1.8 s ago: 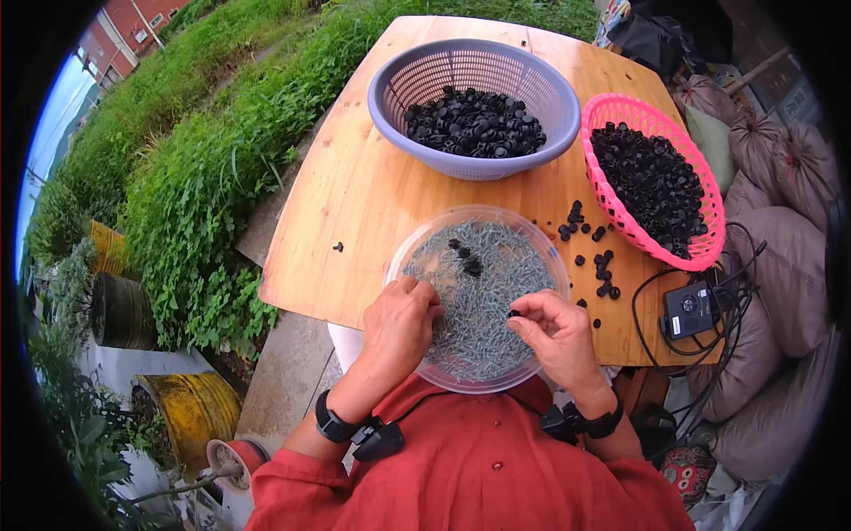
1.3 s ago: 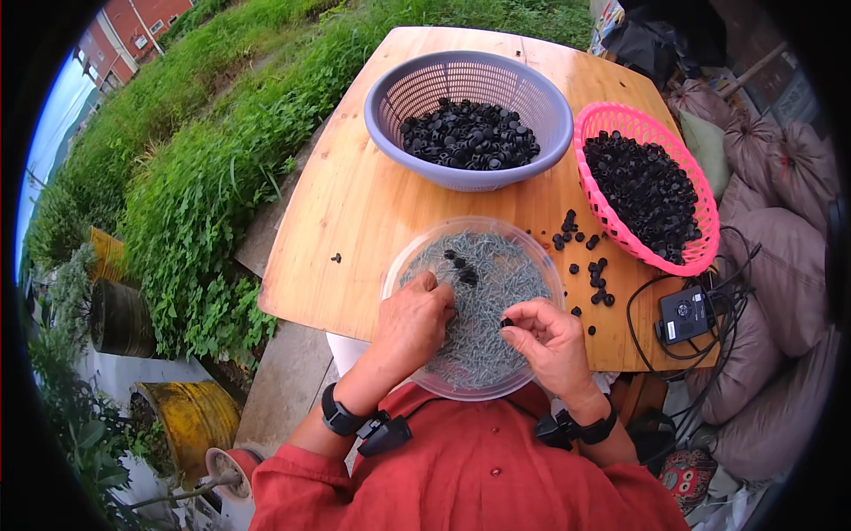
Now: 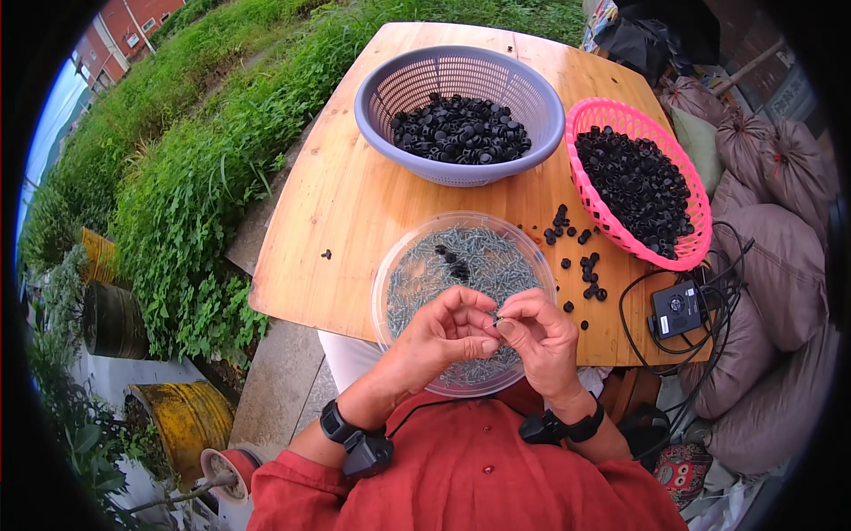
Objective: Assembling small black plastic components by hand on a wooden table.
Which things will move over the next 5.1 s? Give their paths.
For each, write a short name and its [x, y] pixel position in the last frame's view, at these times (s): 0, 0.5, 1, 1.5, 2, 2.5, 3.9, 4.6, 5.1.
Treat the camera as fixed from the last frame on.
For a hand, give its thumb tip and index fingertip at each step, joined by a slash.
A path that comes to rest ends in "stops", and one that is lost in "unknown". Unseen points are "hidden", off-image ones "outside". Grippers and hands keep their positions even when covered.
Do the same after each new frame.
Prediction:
small black plastic hub: [496, 319] [485, 324] [484, 329] [479, 331] [478, 328] [479, 332] [376, 354] [517, 327] [605, 320]
handful of black plastic wheels: hidden hidden hidden hidden hidden [647, 230] [564, 251] [564, 277] [564, 277]
small metal pin: [493, 315] [496, 324] hidden hidden hidden hidden hidden [517, 326] [607, 321]
left hand: [491, 333]/[493, 313] [486, 336]/[486, 320] [483, 339]/[487, 328] [480, 342]/[478, 324] [479, 343]/[478, 323] [478, 344]/[477, 324] [378, 364]/[375, 349] [509, 331]/[521, 324] [555, 303]/[550, 281]
right hand: [498, 325]/[503, 315] [503, 327]/[511, 319] [497, 336]/[502, 327] [631, 278]/[634, 274] [657, 257]/[664, 251] [639, 246]/[643, 218] [552, 272]/[551, 257] [530, 341]/[530, 323] [601, 329]/[607, 313]

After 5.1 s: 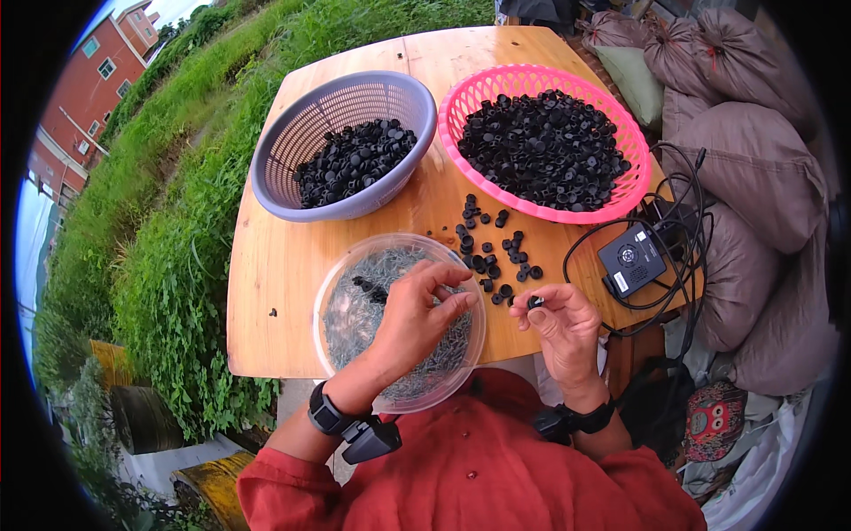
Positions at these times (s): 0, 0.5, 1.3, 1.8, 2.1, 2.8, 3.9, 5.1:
small black plastic hub: [535, 303] [532, 305] [440, 341] [436, 344] [433, 344] [433, 345] [420, 345] [417, 351]
black plastic wheel: hidden [476, 259] [429, 342] [429, 344] [428, 344] [429, 345] [420, 345] [417, 351]
small metal pin: [537, 304] [534, 306] [435, 342] hidden hidden hidden hidden hidden
left hand: [477, 300]/[471, 278] [476, 270]/[475, 252] [424, 352]/[430, 330] [423, 352]/[423, 333] [423, 354]/[421, 335] [421, 351]/[423, 336] [417, 357]/[416, 337] [418, 364]/[416, 338]
right hand: [532, 314]/[536, 295] [531, 313]/[536, 296] [446, 349]/[444, 333] [443, 349]/[441, 335] [441, 352]/[439, 339] [447, 349]/[440, 338] [435, 343]/[421, 332] [432, 348]/[423, 342]

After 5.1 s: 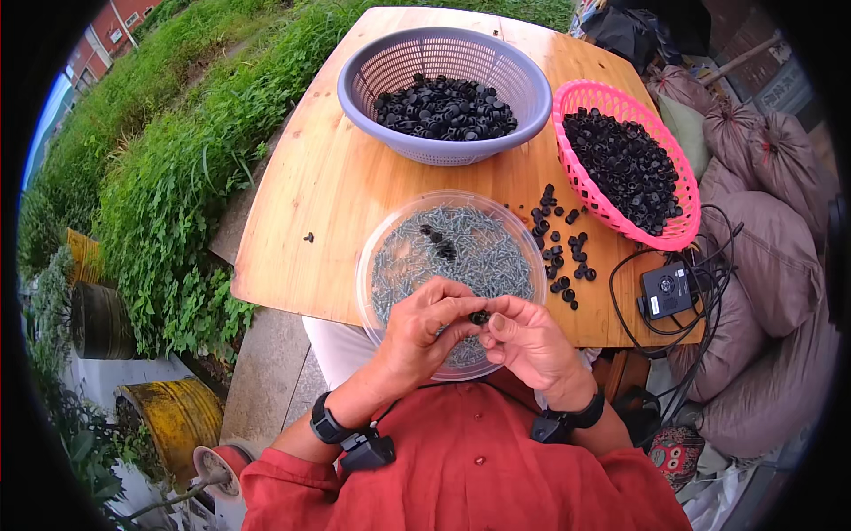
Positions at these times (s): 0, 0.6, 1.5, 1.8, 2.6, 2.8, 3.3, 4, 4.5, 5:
black plastic wheel: hidden hidden hidden hidden hidden hidden [561, 250] [516, 306] [520, 308] [508, 283]
left hand: [473, 331]/[486, 304] [480, 331]/[492, 306] [479, 329]/[501, 310] [485, 332]/[505, 310] [441, 257]/[437, 241] [433, 283]/[427, 270] [437, 282]/[434, 276] [495, 311]/[501, 304] [495, 319]/[502, 311] [458, 306]/[457, 300]
right hand: [498, 318]/[486, 310] [498, 321]/[488, 312] [502, 324]/[490, 318] [507, 323]/[491, 319] [567, 262]/[569, 251] [557, 253]/[564, 248] [559, 256]/[567, 245] [524, 313]/[520, 294] [523, 316]/[523, 299] [548, 260]/[553, 248]

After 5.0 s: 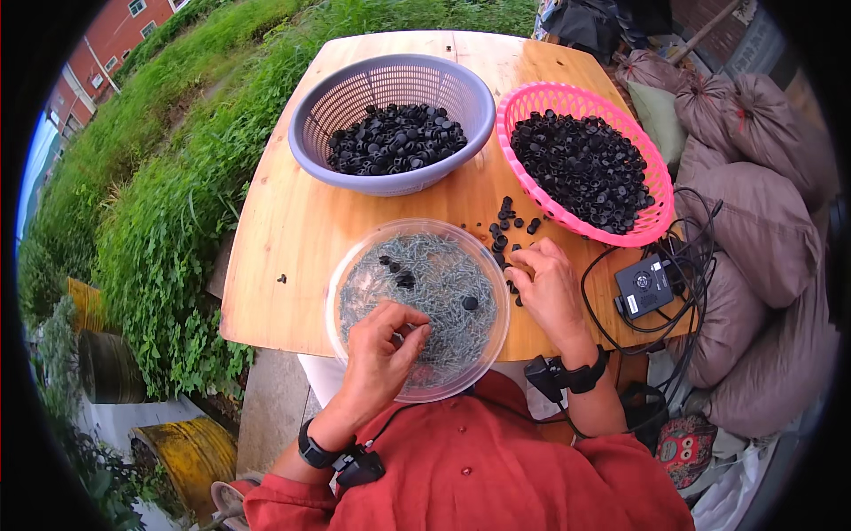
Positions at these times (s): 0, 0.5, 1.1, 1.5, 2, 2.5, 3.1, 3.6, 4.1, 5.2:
black plastic wheel: [469, 303] [469, 303] [469, 303] [469, 303] [469, 303] [470, 302] [450, 328] [450, 333] [453, 333] [456, 338]
small black plastic hub: hidden [475, 309] [461, 328] [464, 333] [470, 341] [502, 313] [470, 331] [459, 336] stops
small metal pin: hidden [454, 322] [452, 331] [468, 327] [485, 322] [501, 317] [462, 330] hidden hidden hidden
left hand: [422, 330]/[420, 325] [447, 326]/[451, 314] [444, 335]/[445, 330] [448, 338]/[447, 331] [460, 355]/[461, 338] [467, 311]/[473, 286] [438, 329]/[451, 312] [443, 340]/[454, 319] [442, 336]/[454, 321] [444, 338]/[456, 326]
right hand: [514, 273]/[518, 260] [481, 318]/[474, 297] [467, 336]/[462, 318] [467, 341]/[464, 324] [473, 343]/[468, 334] [506, 317]/[501, 303] [470, 339]/[475, 325] [462, 341]/[466, 331] stops

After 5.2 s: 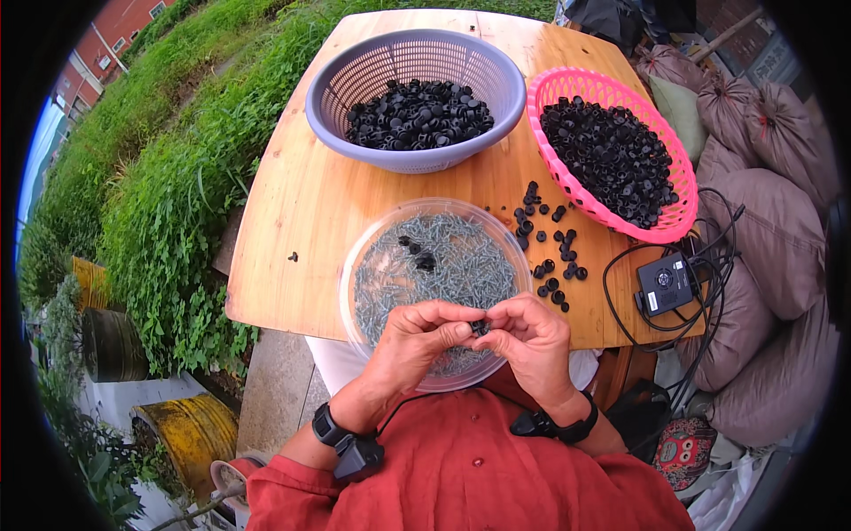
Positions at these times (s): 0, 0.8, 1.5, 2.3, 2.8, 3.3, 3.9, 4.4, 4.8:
small black plastic hub: hidden hidden hidden hidden [539, 236] [532, 265] [466, 314] [471, 325] [490, 327]
left hand: [465, 326]/[477, 313] [466, 329]/[478, 316] [466, 331]/[475, 313] [442, 203]/[442, 191] [423, 326]/[421, 317] [417, 308]/[418, 305] [446, 311]/[453, 310] [454, 325]/[464, 318] [478, 325]/[488, 317]
right hand: [480, 335]/[490, 318] [477, 332]/[484, 322] [476, 329]/[487, 313] [566, 270]/[569, 257] [543, 245]/[545, 231] [527, 276]/[534, 261] [466, 326]/[468, 305] [470, 335]/[474, 317] [488, 334]/[494, 318]

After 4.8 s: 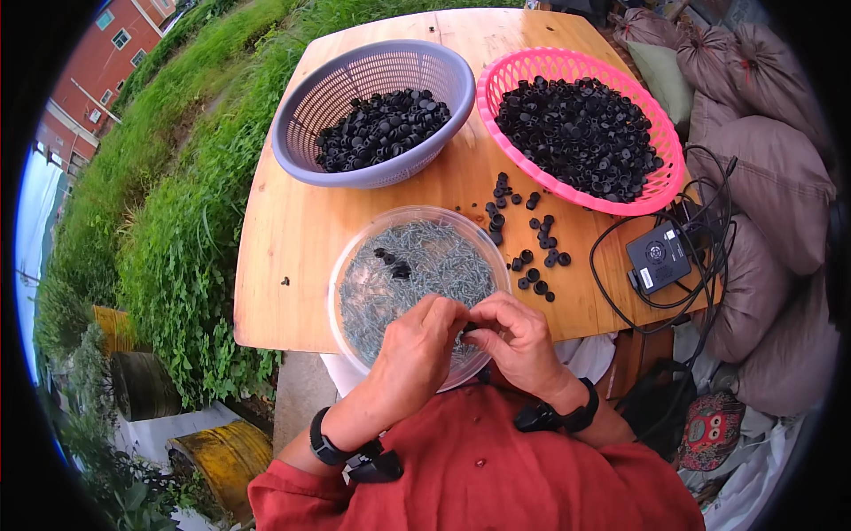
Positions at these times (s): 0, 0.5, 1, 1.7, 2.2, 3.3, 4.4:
small black plastic hub: [469, 327] [516, 308] [559, 289] [511, 308] [454, 333] [444, 333] [429, 346]
black plastic wheel: hidden hidden [513, 265] [478, 308] [431, 332] [437, 335] [429, 346]
small metal pin: hidden hidden [552, 293] [501, 308] [445, 334] hidden hidden
left hand: [455, 326]/[462, 317] [469, 327]/[475, 316] [511, 279]/[514, 251] [473, 319]/[475, 299] [437, 345]/[425, 305] [430, 344]/[437, 321] [419, 345]/[426, 345]
right hand: [469, 334]/[472, 318] [477, 337]/[482, 323] [554, 299]/[563, 283] [513, 315]/[516, 299] [455, 345]/[458, 330] [456, 337]/[448, 327] [440, 351]/[432, 332]

